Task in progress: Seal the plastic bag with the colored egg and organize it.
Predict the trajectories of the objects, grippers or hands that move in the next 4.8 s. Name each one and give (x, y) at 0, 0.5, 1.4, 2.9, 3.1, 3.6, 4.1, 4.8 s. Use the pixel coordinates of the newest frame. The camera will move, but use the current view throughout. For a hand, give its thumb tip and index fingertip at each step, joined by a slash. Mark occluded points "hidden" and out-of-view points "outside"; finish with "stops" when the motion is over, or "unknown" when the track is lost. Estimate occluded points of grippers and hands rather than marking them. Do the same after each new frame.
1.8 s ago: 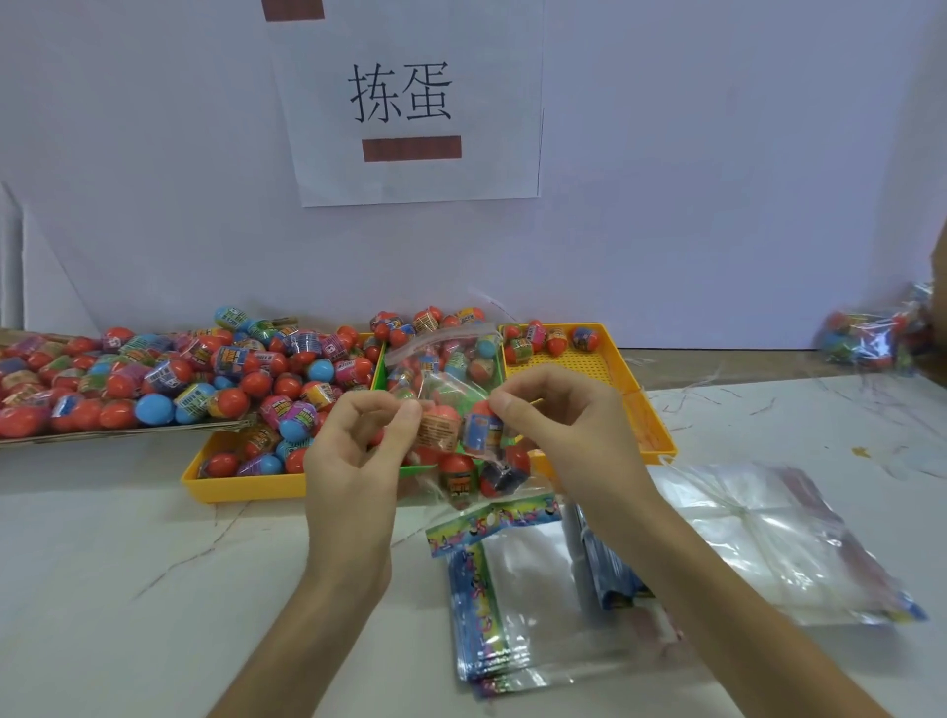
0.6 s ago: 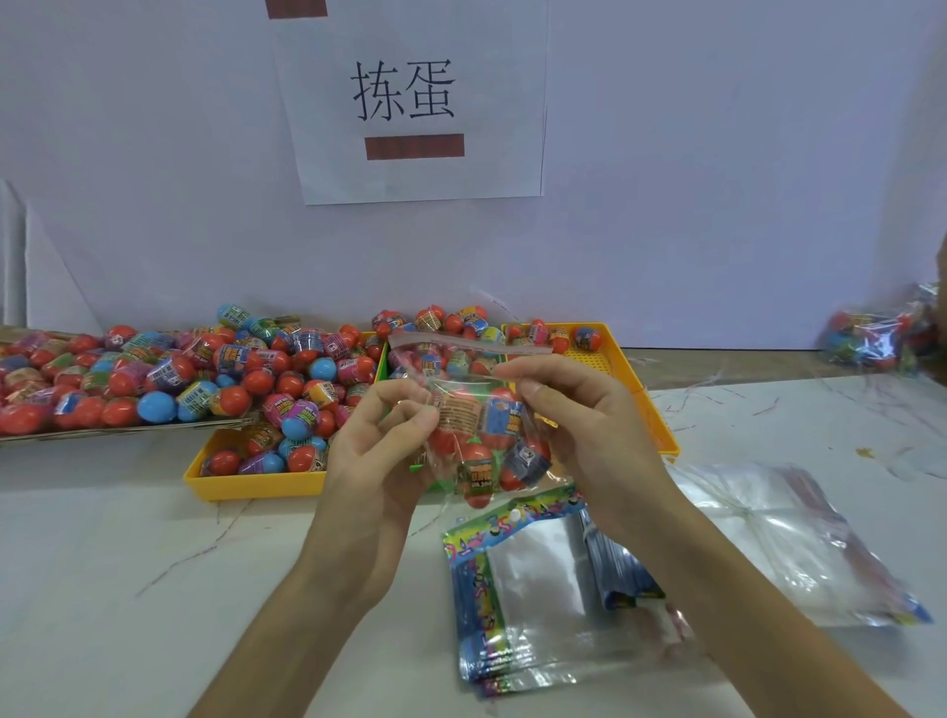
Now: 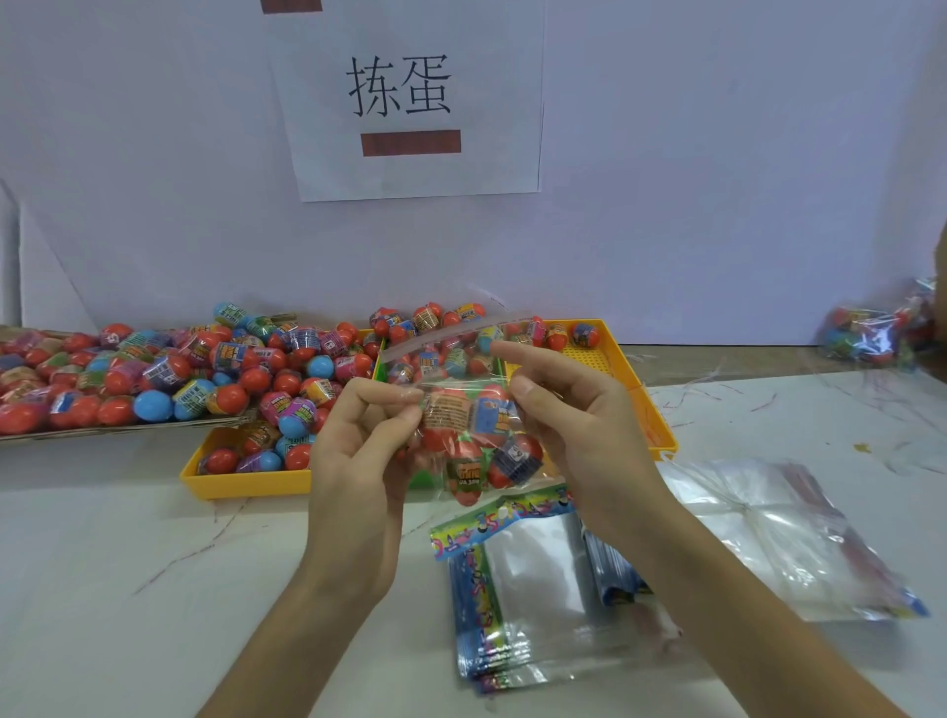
clear plastic bag filled with colored eggs: (473, 438) (473, 448) (478, 475) (466, 489) (470, 503) (489, 521) (492, 545) (502, 554)
thin translucent adhesive backing strip: (444, 333) (461, 369) (469, 449) (457, 378) (461, 403) (459, 410) (471, 419) (488, 433)
left hand: (425, 413)/(417, 413) (409, 409)/(419, 406) (402, 447)/(398, 457) (412, 401)/(434, 409) (428, 411)/(447, 414) (469, 424)/(486, 403) (473, 440)/(492, 436) (485, 444)/(496, 454)
right hand: (513, 382)/(494, 351) (509, 388)/(495, 386) (511, 426)/(530, 435) (509, 382)/(503, 353) (493, 409)/(503, 385) (474, 410)/(467, 397) (476, 424)/(473, 422) (495, 419)/(501, 426)

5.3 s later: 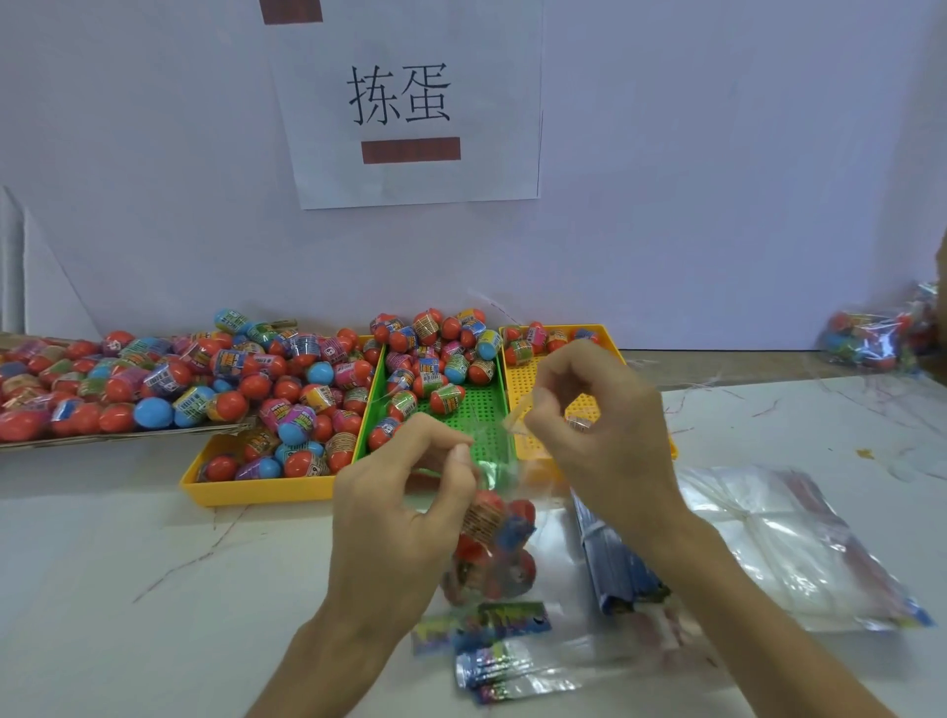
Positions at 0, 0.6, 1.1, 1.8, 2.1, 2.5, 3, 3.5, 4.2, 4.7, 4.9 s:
clear plastic bag filled with colored eggs: (487, 548) (384, 483) (398, 491) (407, 503) (415, 506) (434, 511) (447, 516) (455, 515) (459, 509) (476, 455) (487, 455)
thin translucent adhesive backing strip: (512, 426) (649, 347) (719, 395) hidden hidden hidden hidden hidden hidden hidden hidden
left hand: (463, 443)/(476, 453) (309, 398)/(335, 406) (337, 401)/(366, 414) (355, 403)/(383, 413) (373, 402)/(401, 407) (381, 406)/(406, 407) (395, 406)/(417, 407) (399, 413)/(421, 412) (395, 410)/(418, 410) (421, 388)/(440, 395) (451, 426)/(457, 414)
right hand: (537, 391)/(539, 399) (680, 335)/(686, 339) (733, 358)/(738, 309) (732, 392)/(697, 296) (717, 293)/(652, 265) (615, 342)/(579, 322) (591, 371)/(567, 372) (619, 340)/(596, 344) (523, 405)/(522, 375) (516, 416)/(530, 427) (526, 410)/(537, 414)

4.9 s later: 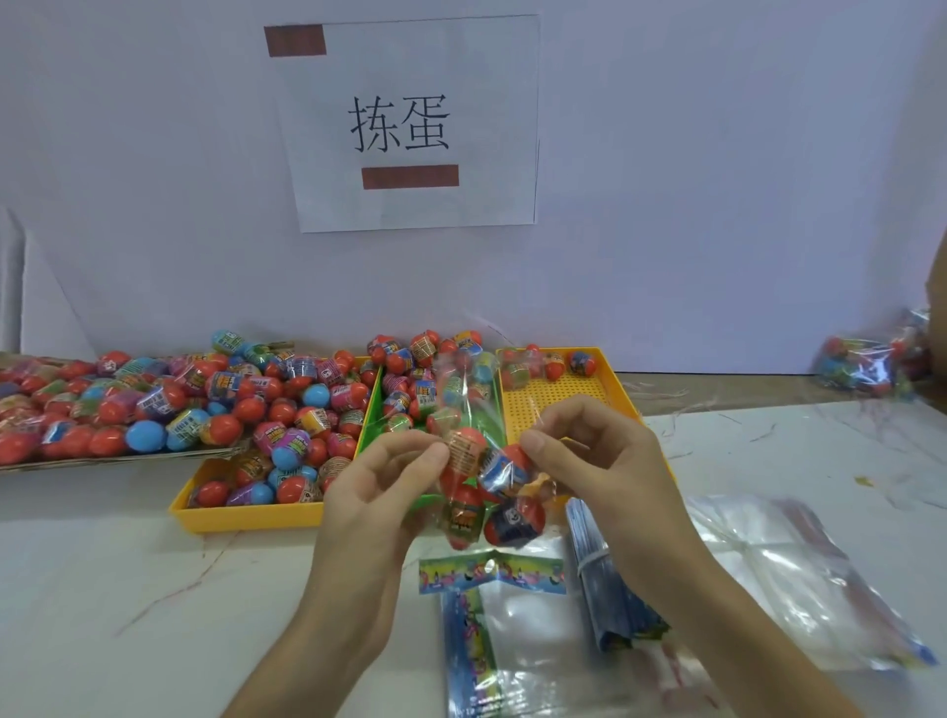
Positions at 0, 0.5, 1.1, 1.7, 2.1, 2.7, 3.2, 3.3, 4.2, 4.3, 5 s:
clear plastic bag filled with colored eggs: (482, 486) (496, 500) (501, 537) (498, 557) (503, 559) (512, 581) (517, 552) (525, 543) (500, 550) (502, 560) (464, 516)
left hand: (445, 456)/(452, 442) (445, 459)/(442, 462) (433, 467)/(452, 477) (427, 481)/(414, 505) (425, 490)/(415, 511) (440, 508)/(418, 523) (465, 477)/(455, 506) (487, 479)/(458, 494) (498, 512)/(484, 491) (483, 509)/(475, 502) (410, 459)/(408, 437)
right hand: (522, 439)/(533, 443) (531, 435)/(537, 436) (526, 443)/(516, 456) (529, 475)/(521, 498) (533, 472)/(537, 500) (545, 487)/(567, 507) (529, 472)/(554, 483) (521, 461)/(548, 466) (475, 507)/(466, 424) (468, 514)/(463, 428) (496, 461)/(477, 441)

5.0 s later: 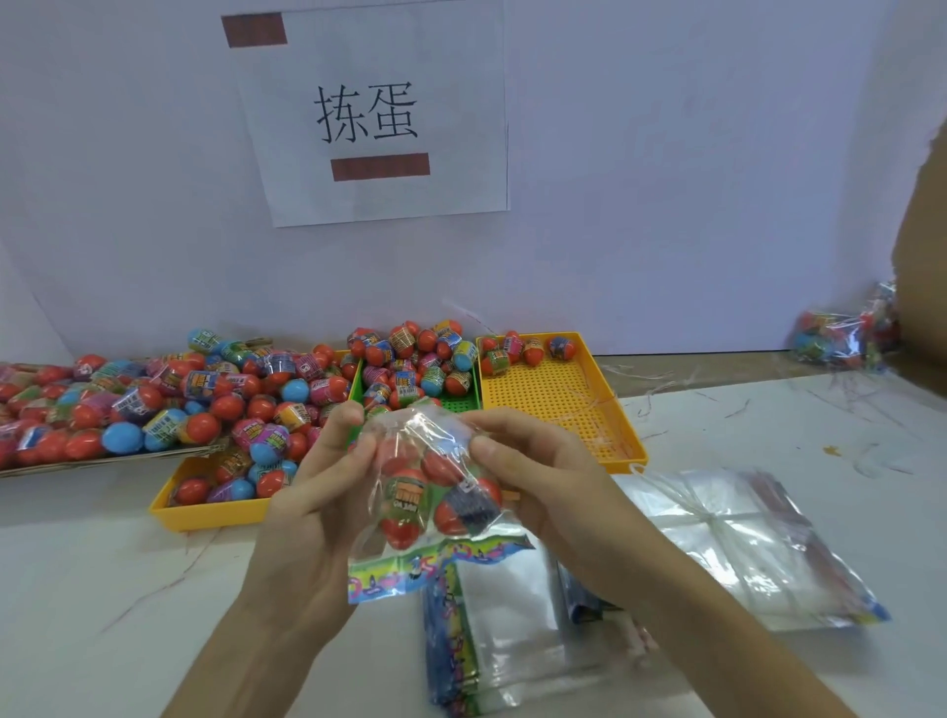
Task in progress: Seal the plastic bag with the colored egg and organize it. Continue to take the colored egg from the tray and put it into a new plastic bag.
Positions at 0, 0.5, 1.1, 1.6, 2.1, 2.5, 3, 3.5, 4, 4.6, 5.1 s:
clear plastic bag filled with colored eggs: (431, 500) (535, 458) (831, 336) stops
clear plastic bag with colorful header: (506, 622) (506, 622) (506, 622) (506, 622) (500, 598) (499, 566) (430, 437) (427, 435) (442, 431) (459, 518) (458, 528)
left hand: (378, 448)/(374, 427) (355, 433)/(379, 410) (365, 439)/(389, 432) (463, 499)/(478, 496) (472, 531)/(466, 540) (477, 509)/(486, 505) (368, 427)/(379, 429) (350, 420)/(364, 417) (365, 427)/(339, 412) (475, 503)/(492, 452) (480, 530)/(477, 533)
right hand: (463, 446)/(447, 428) (548, 406)/(549, 402) (619, 330)/(598, 331) (518, 439)/(511, 438) (517, 439)/(505, 455) (502, 449)/(492, 458) (512, 416)/(533, 417) (530, 406)/(520, 405) (527, 423)/(521, 381) (481, 466)/(469, 424) (497, 450)/(484, 432)

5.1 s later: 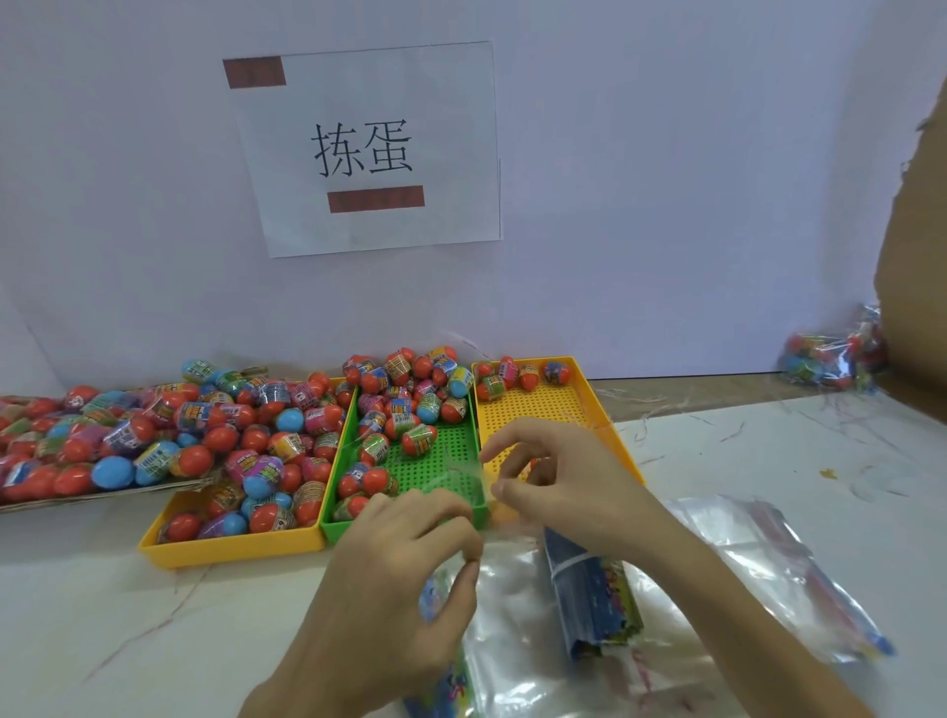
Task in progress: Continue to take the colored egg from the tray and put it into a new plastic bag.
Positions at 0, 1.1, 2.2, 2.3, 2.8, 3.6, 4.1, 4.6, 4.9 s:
clear plastic bag with colorful header: (456, 570) (422, 583) (430, 589) (433, 588) (418, 621) (420, 576) (414, 555) (389, 518) (402, 529)
red toy egg with dark printed wrapper: hidden (473, 462) (468, 491) (467, 488) (462, 534) (464, 547) (448, 541) (407, 514) (418, 538)
left hand: (478, 565)/(475, 567) (449, 530)/(450, 539) (452, 515)/(444, 523) (454, 514)/(445, 521) (462, 517)/(447, 519) (415, 483)/(436, 476) (403, 476)/(424, 466) (364, 453)/(387, 442) (379, 459)/(400, 451)
right hand: (494, 481)/(481, 462) (485, 470)/(477, 431) (476, 473)/(460, 469) (475, 471)/(455, 467) (453, 542)/(433, 520) (466, 506)/(454, 498) (464, 534)/(424, 432) (483, 441)/(500, 381) (467, 467)/(459, 439)

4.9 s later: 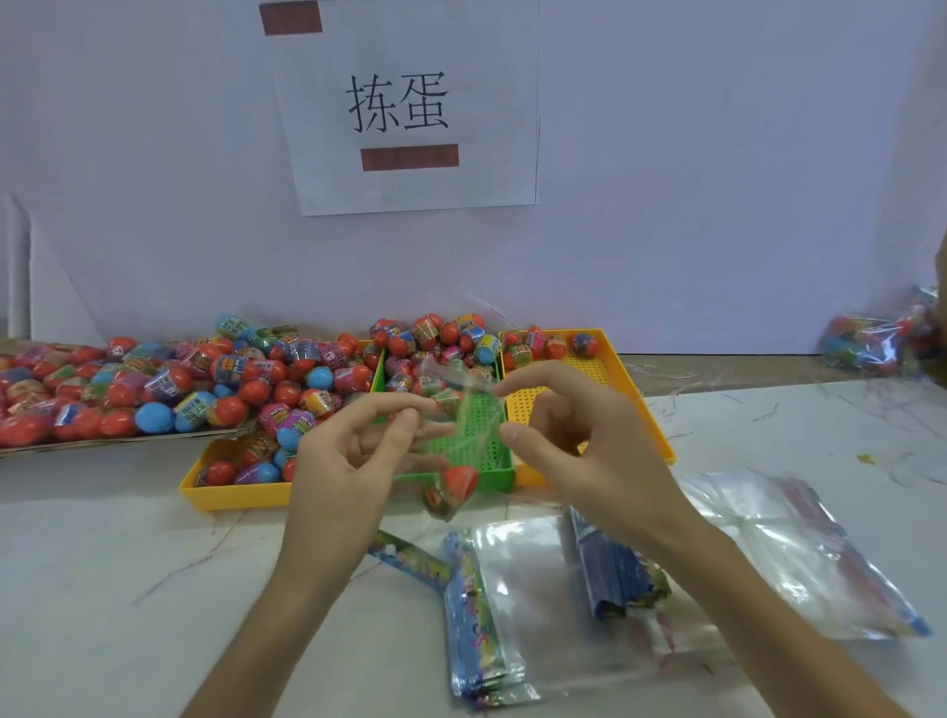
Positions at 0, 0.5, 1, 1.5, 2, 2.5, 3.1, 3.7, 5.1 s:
clear plastic bag with colorful header: (436, 481) (443, 498) (445, 520) (350, 424) (354, 425) (437, 445) (444, 478) (436, 494) (325, 399)
red toy egg with dark printed wrapper: (450, 491) (450, 510) (436, 554) (368, 450) (374, 448) (440, 480) (441, 519) (440, 528) (346, 409)
red toy egg with green printed wrapper: hidden hidden hidden (424, 465) (433, 431) (499, 370) (444, 473) (429, 489) (312, 419)
left hand: (412, 415)/(433, 408) (438, 433)/(457, 422) (457, 450)/(479, 435) (292, 384)/(307, 367) (299, 385)/(317, 366) (410, 404)/(429, 386) (418, 423)/(433, 399) (423, 420)/(445, 404) (263, 383)/(303, 382)
right hand: (501, 426)/(494, 398) (469, 506)/(457, 488) (462, 547)/(427, 526) (512, 418)/(498, 420) (423, 430)/(440, 425) (504, 396)/(530, 360) (453, 434)/(430, 448) (461, 490)/(443, 484) (381, 439)/(383, 421)

